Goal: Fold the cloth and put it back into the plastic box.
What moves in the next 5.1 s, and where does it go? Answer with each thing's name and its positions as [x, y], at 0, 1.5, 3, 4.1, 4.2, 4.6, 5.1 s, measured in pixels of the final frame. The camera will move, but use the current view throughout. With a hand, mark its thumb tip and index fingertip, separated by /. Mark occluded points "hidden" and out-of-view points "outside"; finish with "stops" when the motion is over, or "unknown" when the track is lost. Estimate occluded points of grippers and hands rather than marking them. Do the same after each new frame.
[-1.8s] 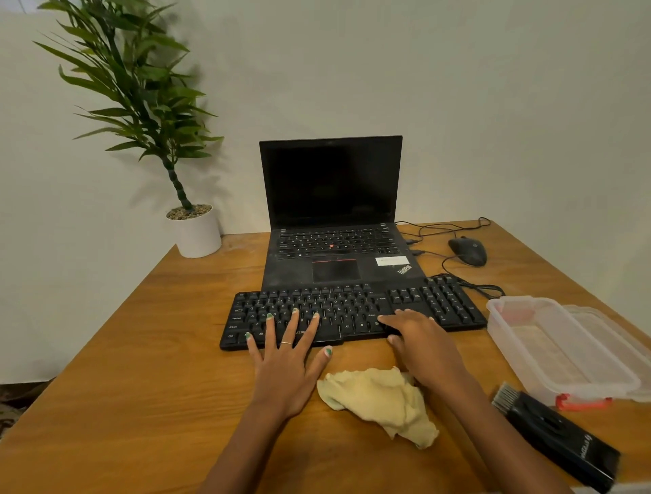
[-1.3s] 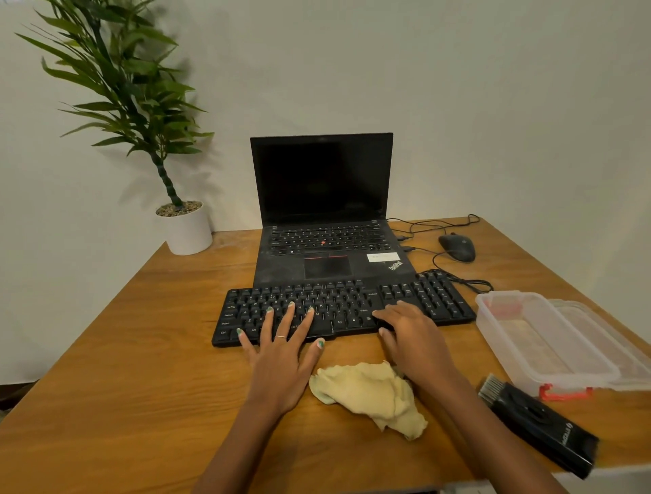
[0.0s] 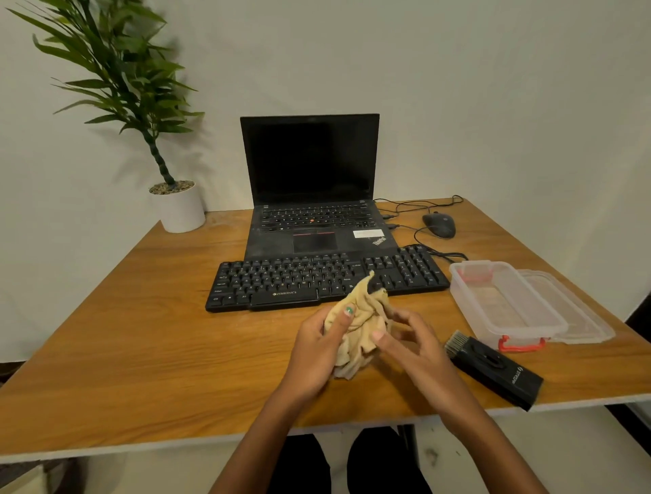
yellow cloth: [357, 325] [339, 299] [365, 313] [344, 308] [339, 315] [366, 319] [351, 308]
left hand: [351, 308]/[363, 315] [298, 253]/[330, 252] [327, 279]/[321, 257] [314, 267]/[325, 275] [312, 276]/[327, 284] [334, 325]/[323, 284] [322, 314]/[304, 256]
right hand: [376, 328]/[378, 305] [373, 344]/[377, 351] [396, 283]/[407, 264] [369, 285]/[355, 288] [360, 313]/[351, 308] [379, 302]/[372, 295] [370, 317]/[366, 292]

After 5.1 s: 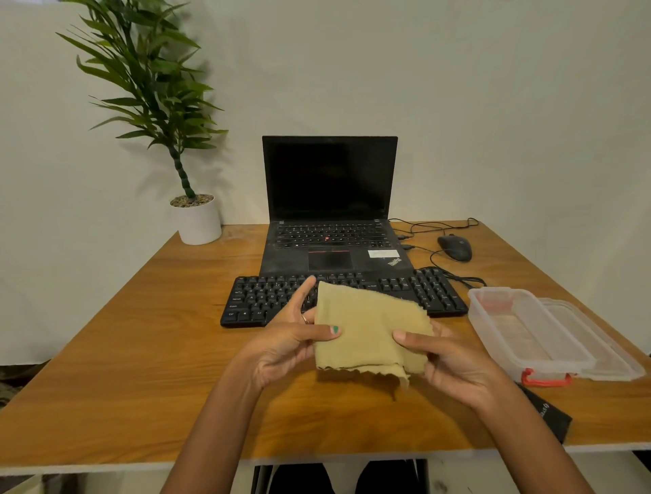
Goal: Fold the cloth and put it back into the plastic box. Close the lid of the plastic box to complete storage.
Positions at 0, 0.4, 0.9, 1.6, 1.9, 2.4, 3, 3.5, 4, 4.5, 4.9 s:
yellow cloth: [368, 331] [379, 332] [386, 333] [462, 322] [520, 314] [520, 331] [527, 337] [523, 333] [525, 327] stops
black cleaning brush: [547, 416] [547, 416] [547, 416] [547, 416] [547, 416] [547, 416] [547, 416] [547, 416] [517, 398] [432, 323] [406, 322]
left hand: [342, 338]/[323, 276] [340, 306]/[339, 261] [329, 297]/[347, 298] [426, 287]/[421, 270] [493, 275]/[492, 257] [510, 307]/[518, 289] [507, 324]/[523, 315] [512, 313]/[528, 305] [458, 361]/[464, 341] [409, 328]/[410, 312] [406, 316]/[410, 308]
right hand: [391, 344]/[385, 315] [428, 333]/[414, 318] [426, 326]/[408, 309] [495, 325]/[503, 311] [551, 331]/[557, 313] [559, 331]/[547, 326] [519, 352]/[510, 348] [536, 337]/[526, 340] [506, 412]/[529, 372] [420, 342]/[454, 303] [387, 359]/[420, 306]

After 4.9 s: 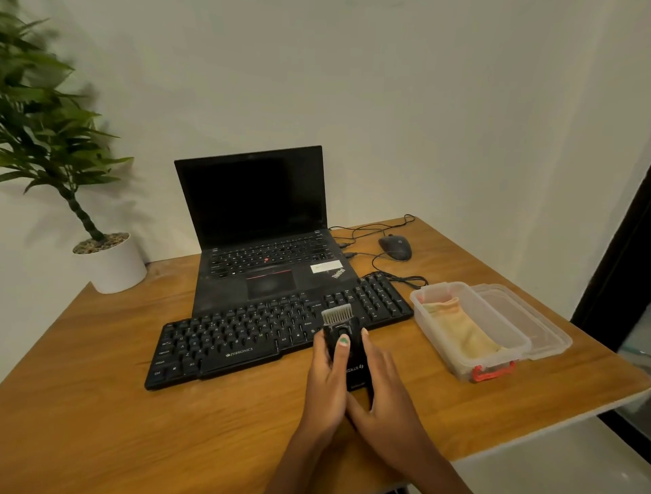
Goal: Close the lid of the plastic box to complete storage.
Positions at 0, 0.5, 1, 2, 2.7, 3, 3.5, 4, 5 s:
black cleaning brush: [348, 346] [344, 351] [346, 353] [490, 284] [464, 327] stops
clear plastic lid: [521, 319] [521, 319] [521, 319] [521, 319] [521, 319] [521, 319] [525, 312] [478, 304] [468, 320]
left hand: [349, 337]/[351, 328] [343, 339]/[346, 331] [349, 348]/[349, 330] [416, 388]/[407, 340] [411, 378]/[405, 347] [464, 355]/[426, 303] [489, 366]/[423, 302] [493, 365]/[428, 298] [480, 367]/[453, 310]
right hand: [337, 387]/[361, 325] [342, 390]/[358, 328] [341, 390]/[358, 327] [476, 309]/[506, 260] [480, 326]/[477, 308] [541, 329]/[568, 313] [542, 330]/[570, 310] [489, 342]/[484, 321] [499, 388]/[494, 357]

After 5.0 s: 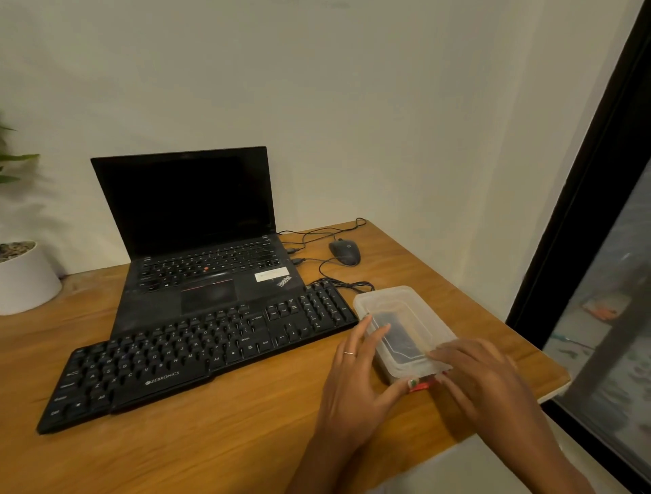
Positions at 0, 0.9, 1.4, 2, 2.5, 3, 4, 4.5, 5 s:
black cleaning brush: [397, 337] [397, 337] [397, 337] [397, 337] [397, 337] [397, 337] [405, 346] [383, 316] [359, 286]
clear plastic box with red latches: [404, 343] [408, 342] [407, 340] [409, 344] [428, 362] [432, 358] [413, 347] [390, 320] [364, 287]
clear plastic lid: [406, 328] [413, 330] [411, 330] [410, 331] [428, 350] [430, 346] [404, 333] [382, 307] [359, 277]
left hand: [417, 376]/[391, 319] [409, 369]/[407, 336] [421, 375]/[409, 335] [426, 388]/[417, 345] [439, 396]/[428, 359] [440, 399]/[426, 359] [434, 381]/[417, 343] [335, 338]/[324, 307] [333, 325]/[322, 307]
right hand: [437, 394]/[431, 364] [441, 392]/[461, 361] [441, 376]/[444, 343] [444, 356]/[448, 350] [399, 288]/[409, 312] [395, 294]/[398, 297] [423, 348]/[419, 338] [402, 354]/[397, 309] [362, 311]/[366, 284]

